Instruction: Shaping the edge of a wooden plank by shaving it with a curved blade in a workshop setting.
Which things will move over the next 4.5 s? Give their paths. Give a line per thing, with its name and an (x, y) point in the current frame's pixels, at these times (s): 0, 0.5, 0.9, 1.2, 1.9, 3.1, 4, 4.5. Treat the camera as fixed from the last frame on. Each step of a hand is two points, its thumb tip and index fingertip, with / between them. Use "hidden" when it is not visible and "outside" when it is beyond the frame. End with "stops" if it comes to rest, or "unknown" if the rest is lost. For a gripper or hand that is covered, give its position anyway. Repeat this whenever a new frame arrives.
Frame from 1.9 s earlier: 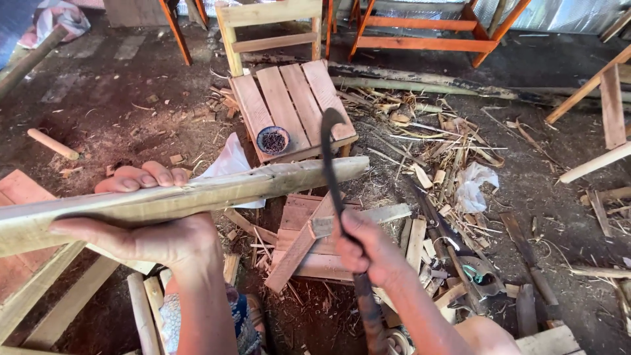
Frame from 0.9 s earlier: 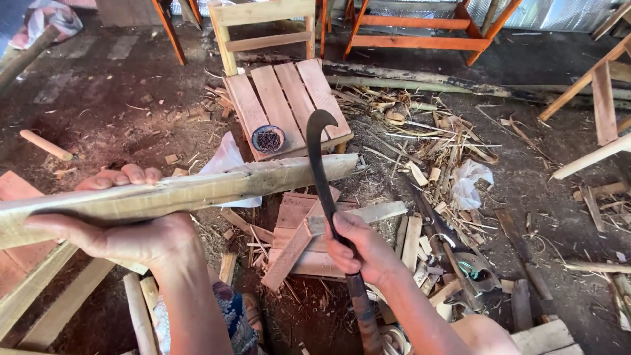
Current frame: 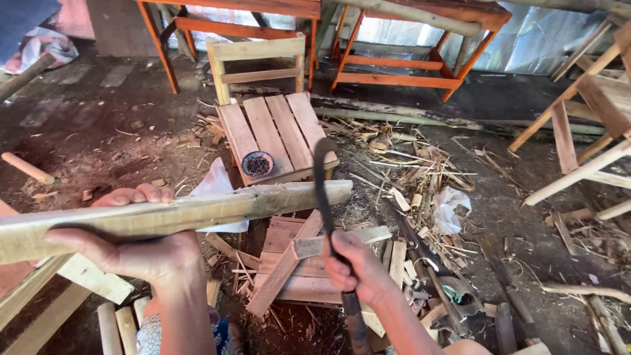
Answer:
long wooden plank: (158, 218) (149, 219) (131, 220) (142, 216) (309, 271) (250, 278) (233, 278) (231, 282)
curved billhook blade with handle: (333, 248) (366, 241) (377, 231) (344, 244) (422, 228) (365, 236) (337, 257) (364, 248)
left hand: (55, 252)/(125, 221) (30, 255)/(93, 217) (15, 270)/(88, 220) (53, 235)/(119, 208) (326, 250)/(350, 232) (283, 221)/(296, 210) (283, 219)/(297, 213) (281, 224)/(300, 215)
right hand: (334, 236)/(334, 250) (362, 221)/(359, 237) (376, 218)/(357, 221) (347, 234)/(318, 222) (434, 208)/(420, 200) (363, 223)/(353, 226) (337, 243)/(330, 252) (355, 243)/(350, 249)

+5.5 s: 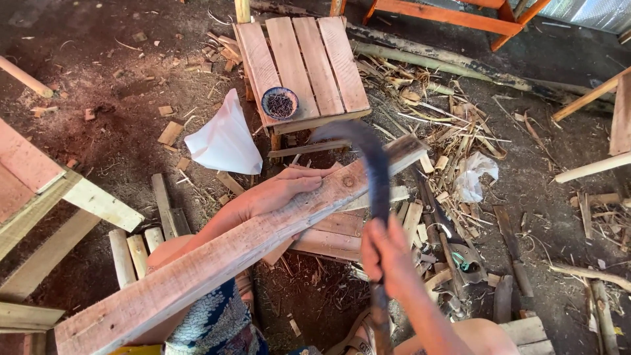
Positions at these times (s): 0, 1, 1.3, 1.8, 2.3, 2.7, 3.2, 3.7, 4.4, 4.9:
long wooden plank: (256, 240) (266, 235) (264, 237) (263, 240) (262, 244) (261, 243) (264, 244) (272, 238) (272, 242) (269, 245)
curved billhook blade with handle: (380, 223) (355, 238) (398, 218) (385, 222) (344, 245) (328, 246) (373, 230) (343, 239) stops
left hand: (315, 182)/(335, 173) (320, 178)/(338, 176) (320, 180)/(339, 172) (322, 182)/(337, 173) (323, 178)/(339, 171) (320, 183)/(329, 196) (327, 186)/(343, 176) (327, 185)/(343, 191) (326, 197)/(344, 176) (326, 193)/(342, 175)
right hand: (372, 222)/(367, 224) (349, 240)/(343, 242) (392, 220)/(384, 226) (375, 225)/(365, 223) (339, 250)/(332, 244) (323, 255)/(321, 254) (366, 220)/(361, 224) (344, 249)/(338, 250) (349, 244)/(341, 244) (347, 247)/(339, 243)

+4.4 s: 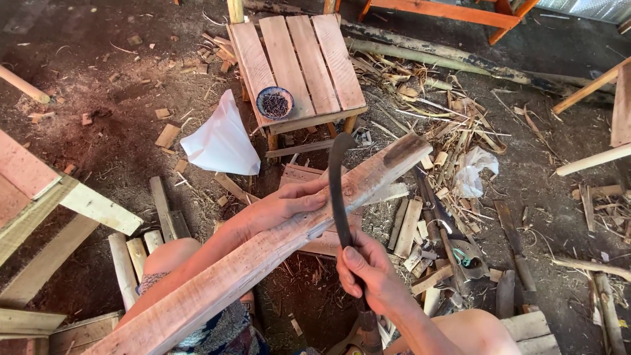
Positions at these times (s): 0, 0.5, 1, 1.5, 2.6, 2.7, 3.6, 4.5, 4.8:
long wooden plank: (268, 248) (265, 252) (261, 253) (257, 257) (261, 259) stops
curved billhook blade with handle: (346, 242) (345, 244) (355, 238) (343, 249) (342, 243) (349, 242) (365, 235) stops
right hand: (345, 250)/(337, 250) (343, 253)/(335, 249) (346, 243)/(343, 242) (343, 254)/(338, 258) (338, 247)/(332, 242) (343, 244)/(340, 246) (362, 230)/(358, 238) (357, 231)/(354, 237) (355, 231)/(348, 226)

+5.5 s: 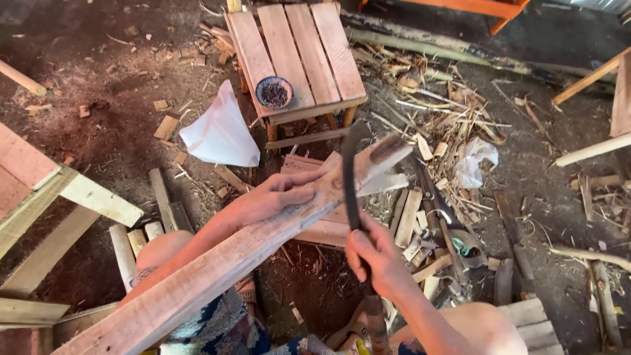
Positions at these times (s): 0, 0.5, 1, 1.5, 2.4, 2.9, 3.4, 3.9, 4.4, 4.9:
long wooden plank: (248, 248) (250, 244) (253, 247) (254, 246) (258, 248) (264, 245) (259, 253) (262, 246) (266, 245) (253, 243)
curved billhook blade with handle: (356, 229) (401, 222) (386, 237) (418, 219) (413, 222) (386, 233) (368, 242) (403, 220) (395, 224) (426, 220)
left hand: (311, 196)/(330, 174) (309, 196)/(327, 177) (306, 202)/(330, 179) (303, 205)/(328, 186) (308, 207)/(333, 186) (311, 209)/(336, 185) (313, 208)/(337, 182) (311, 206)/(335, 182) (313, 203)/(337, 179) (300, 193)/(320, 181)
right hand: (352, 232)/(346, 229) (395, 217)/(389, 242) (375, 227)/(379, 251) (403, 225)/(405, 248) (391, 235)/(399, 256) (372, 246)/(382, 264) (357, 246)/(371, 263) (384, 236)/(390, 260) (376, 236)/(387, 255) (419, 220)/(419, 245)

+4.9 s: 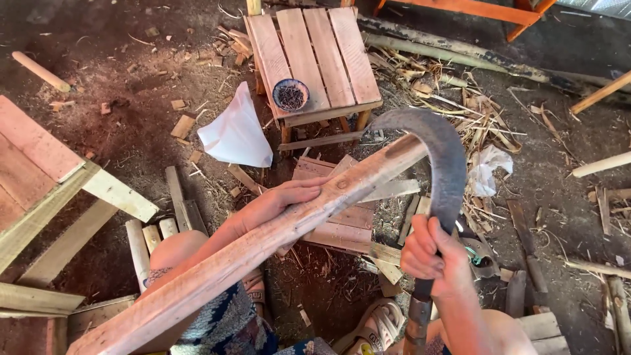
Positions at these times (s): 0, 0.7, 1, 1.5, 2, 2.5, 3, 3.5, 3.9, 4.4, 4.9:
long wooden plank: (266, 240) (281, 248) (279, 247) (282, 244) (282, 247) (280, 250) (285, 249) (277, 251) (280, 251) (290, 254) (286, 253)
curved billhook blade with handle: (442, 223) (394, 239) (403, 231) (411, 227) (379, 246) (352, 255) (366, 247) (354, 250) (320, 264) (330, 251) (334, 245)
left hand: (314, 192)/(334, 181) (325, 205)/(348, 186) (325, 205)/(347, 186) (325, 204)/(349, 185) (329, 199)/(349, 189) (325, 191)/(337, 190) (329, 193)/(339, 202) (321, 181)/(337, 172) (327, 180)/(338, 179) (328, 186)/(336, 177) (326, 187)/(337, 179)
right hand: (434, 223)/(434, 248) (381, 240)/(391, 260) (389, 236)/(399, 256) (396, 239)/(407, 259) (367, 256)/(380, 273) (346, 261)/(361, 279) (347, 262)/(364, 280) (360, 235)/(344, 265) (328, 266)/(321, 281) (330, 253)/(326, 269) (330, 252)/(331, 270)

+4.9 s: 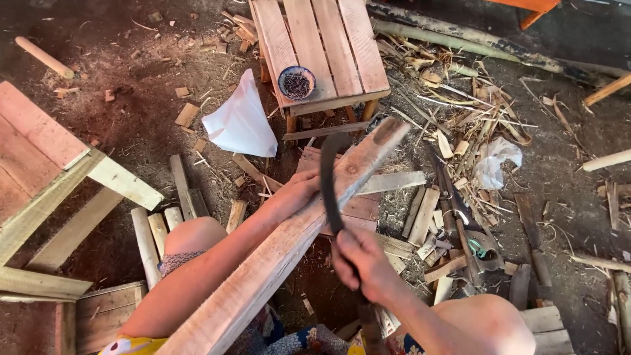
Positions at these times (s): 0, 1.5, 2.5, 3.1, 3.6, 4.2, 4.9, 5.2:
long wooden plank: (291, 242) (259, 223) (265, 204) (269, 229) (270, 239) (276, 240) (278, 244) (282, 243)
curved billhook blade with handle: (339, 235) (404, 229) (424, 221) (388, 221) (346, 236) (346, 240) (353, 227) (357, 224)
left hand: (332, 176)/(343, 168) (294, 136)/(307, 148) (303, 151)/(323, 139) (325, 165)/(342, 149) (331, 179)/(345, 165) (335, 187)/(353, 177) (336, 187)/(352, 169) (341, 186)/(355, 176)
right hand: (335, 242)/(336, 259) (405, 210)/(401, 227) (433, 195)/(423, 215) (391, 206)/(382, 224) (346, 233)/(336, 221) (352, 237)/(345, 250) (352, 229)/(350, 242) (357, 225)/(350, 232)

